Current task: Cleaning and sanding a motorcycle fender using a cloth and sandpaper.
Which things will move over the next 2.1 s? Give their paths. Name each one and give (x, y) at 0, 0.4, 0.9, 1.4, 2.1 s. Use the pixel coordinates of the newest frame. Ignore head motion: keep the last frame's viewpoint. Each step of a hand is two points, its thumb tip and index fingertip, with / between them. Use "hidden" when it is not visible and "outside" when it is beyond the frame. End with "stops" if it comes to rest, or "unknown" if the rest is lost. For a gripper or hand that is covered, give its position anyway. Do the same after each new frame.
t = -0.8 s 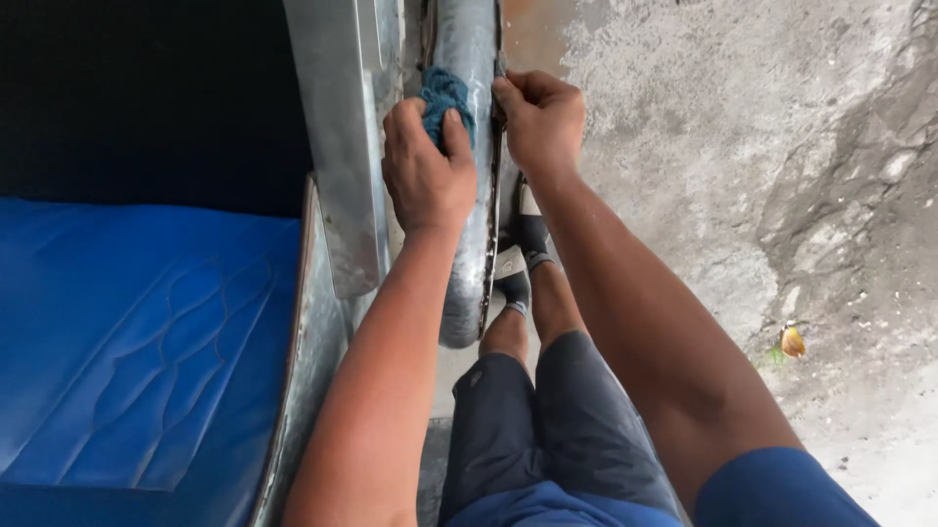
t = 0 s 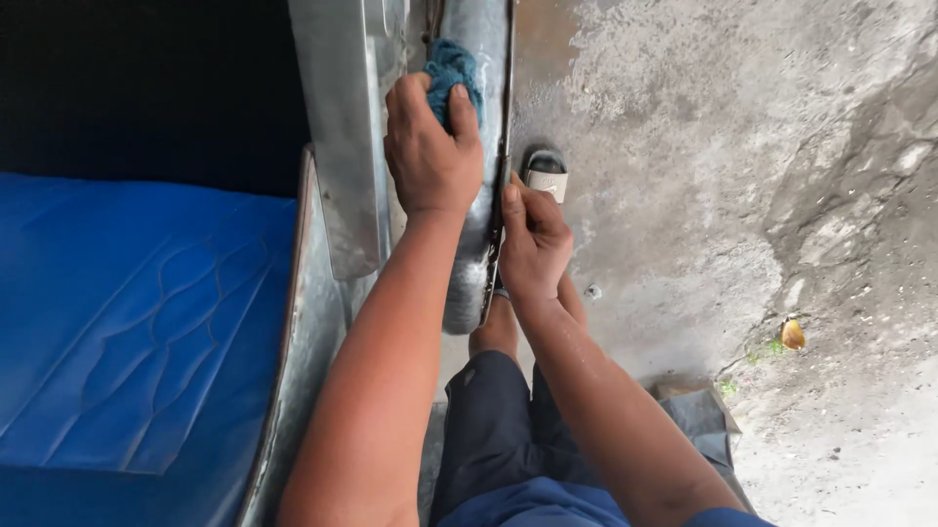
teal cloth: (450, 73) (449, 69) (449, 75) (450, 72) (470, 79)
small piece of dark sandpaper: (506, 174) (504, 120) (502, 123) (502, 155) (502, 119)
left hand: (458, 91)/(428, 84) (460, 89)/(429, 83) (461, 94)/(430, 85) (460, 90)/(428, 81) (483, 108)/(450, 64)
right hand: (505, 188)/(508, 171) (509, 107)/(510, 121) (508, 96)/(515, 113) (509, 133)/(513, 148) (503, 94)/(509, 110)

